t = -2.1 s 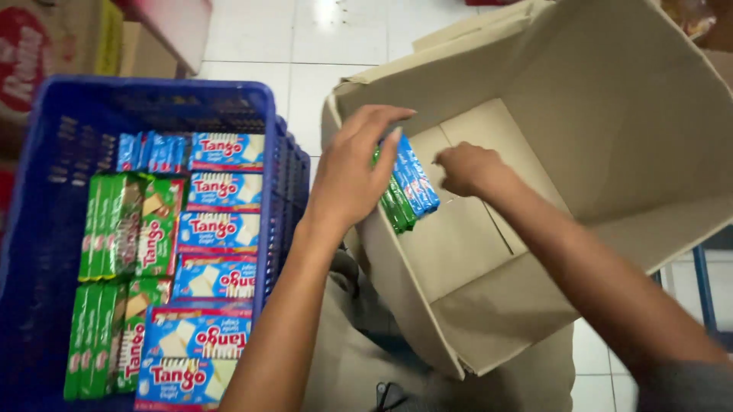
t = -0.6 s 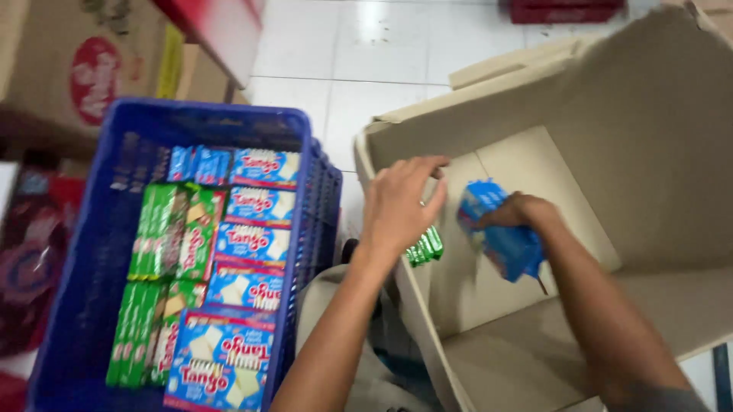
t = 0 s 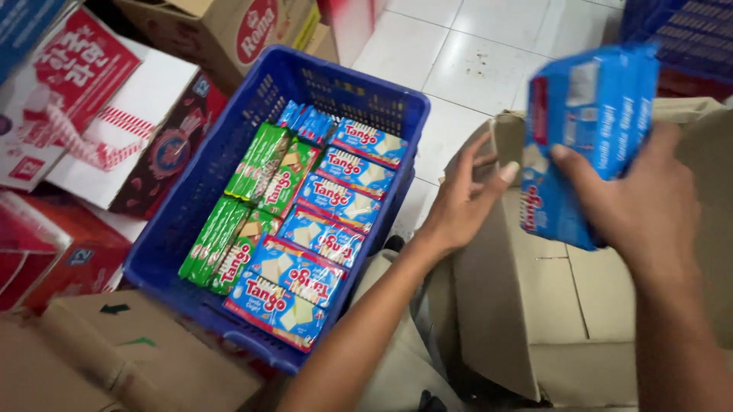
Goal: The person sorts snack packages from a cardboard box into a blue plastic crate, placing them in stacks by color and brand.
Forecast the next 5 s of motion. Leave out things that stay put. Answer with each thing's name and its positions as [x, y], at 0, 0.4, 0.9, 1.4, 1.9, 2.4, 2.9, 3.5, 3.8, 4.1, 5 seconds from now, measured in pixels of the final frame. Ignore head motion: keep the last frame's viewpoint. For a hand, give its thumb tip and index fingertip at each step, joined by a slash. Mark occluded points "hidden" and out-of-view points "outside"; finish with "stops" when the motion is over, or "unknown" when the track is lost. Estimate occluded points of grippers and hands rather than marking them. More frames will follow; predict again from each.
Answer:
bunch of blue Tango wafer packs: [586, 143] [389, 141] [304, 179] [278, 185] [274, 213] [307, 231] [310, 232] stops
bunch of green Tango wafer packs: [511, 230] [511, 230] [511, 230] [511, 230] [511, 230] [511, 230] [511, 230] [511, 230] [511, 230] [499, 234] [583, 242]
left hand: [508, 172]/[490, 128] [336, 132]/[346, 129] [264, 142]/[272, 156] [261, 171]/[246, 153] [252, 206]/[249, 191] [286, 228]/[284, 210] [294, 222]/[284, 209] [445, 135]/[447, 122] [596, 171]/[609, 161] [575, 161]/[582, 152] [555, 199]/[574, 182]
right hand: [561, 148]/[635, 139] [368, 147]/[418, 121] [307, 184]/[290, 164] [330, 207]/[321, 178] [331, 202]/[325, 179] [336, 208]/[334, 188] [325, 244]/[340, 231] [552, 185]/[540, 204] [520, 202]/[521, 200] [484, 215]/[488, 216] [581, 251]/[576, 227]

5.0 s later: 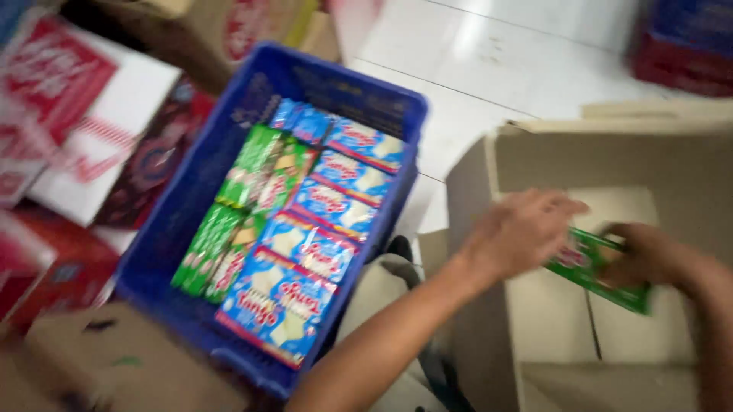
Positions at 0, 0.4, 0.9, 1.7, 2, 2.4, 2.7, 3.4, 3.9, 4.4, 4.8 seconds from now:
bunch of green Tango wafer packs: [596, 268] [463, 234] [248, 179] [217, 174] [222, 187] [222, 208] [213, 225] [221, 230] [226, 227] [233, 231] [226, 231]
left hand: [564, 225]/[586, 207] [534, 227]/[512, 148] [383, 182]/[344, 114] [293, 184]/[251, 147] [293, 200]/[259, 163] [271, 203]/[243, 186] [237, 210]/[222, 201] [276, 234]/[255, 221] [266, 252]/[241, 254] [284, 259]/[254, 264] [283, 260]/[256, 263]

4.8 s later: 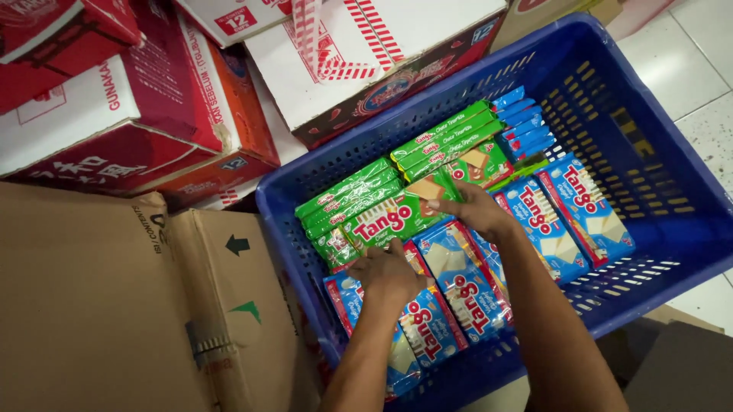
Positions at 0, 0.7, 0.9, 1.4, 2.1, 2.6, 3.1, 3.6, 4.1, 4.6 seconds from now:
bunch of green Tango wafer packs: [399, 214] [367, 229] [362, 233] [364, 233] [364, 235] [360, 236] [372, 229] stops
left hand: [430, 279]/[394, 256] [408, 249]/[381, 226] [384, 240]/[364, 211] [388, 242]/[358, 220] [406, 240]/[370, 216] [405, 236]/[371, 221] [671, 321]/[640, 267] outside outside outside
right hand: [444, 207]/[445, 189] [398, 221]/[409, 188] [399, 215]/[401, 190] [400, 205]/[399, 195] [401, 204]/[416, 187] [407, 216]/[398, 204] outside [673, 403]/[674, 403] [662, 382]/[700, 382] [645, 401]/[671, 401]

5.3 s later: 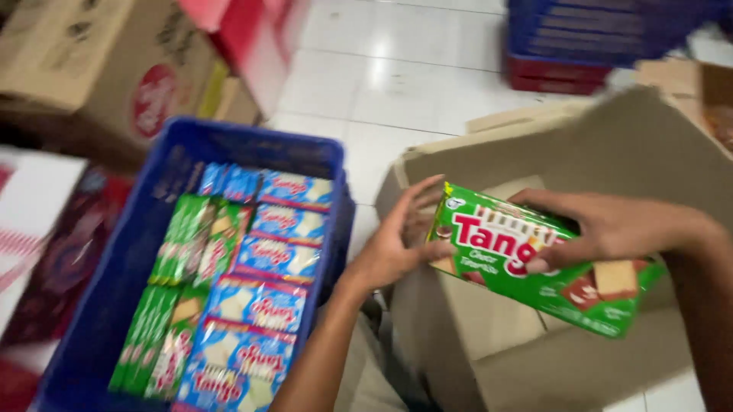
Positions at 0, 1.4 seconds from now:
bunch of green Tango wafer packs: [538, 257] [36, 201]
left hand: [452, 249]/[439, 179] [186, 252]/[171, 232]
right hand: [529, 263]/[504, 214] [208, 180]/[217, 156]

